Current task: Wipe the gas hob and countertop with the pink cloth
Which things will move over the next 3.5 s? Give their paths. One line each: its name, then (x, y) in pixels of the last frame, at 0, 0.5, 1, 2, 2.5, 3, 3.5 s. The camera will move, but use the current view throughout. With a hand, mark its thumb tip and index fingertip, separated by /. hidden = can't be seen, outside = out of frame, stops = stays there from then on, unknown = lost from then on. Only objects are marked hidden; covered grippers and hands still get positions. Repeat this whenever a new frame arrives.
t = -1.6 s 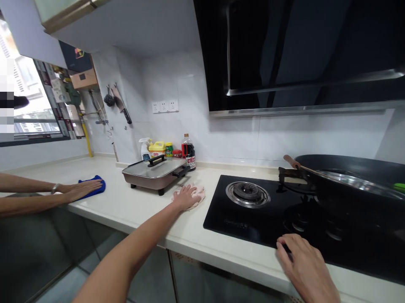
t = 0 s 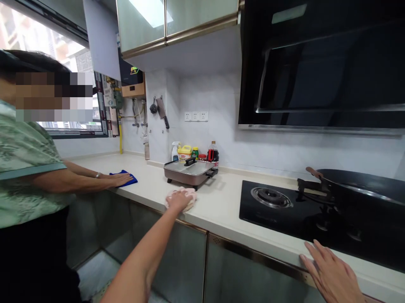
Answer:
pink cloth: (182, 199) (167, 208) (233, 238) hidden hidden (252, 232) (234, 238)
left hand: (193, 196)/(189, 194) (193, 208)/(183, 198) (243, 231)/(223, 225) unknown
right hand: (308, 268)/(303, 254) (305, 259)/(306, 245) (307, 262)/(306, 244) (303, 255)/(306, 244) (302, 253)/(301, 242) (252, 266)/(253, 229) (232, 240)/(234, 220)

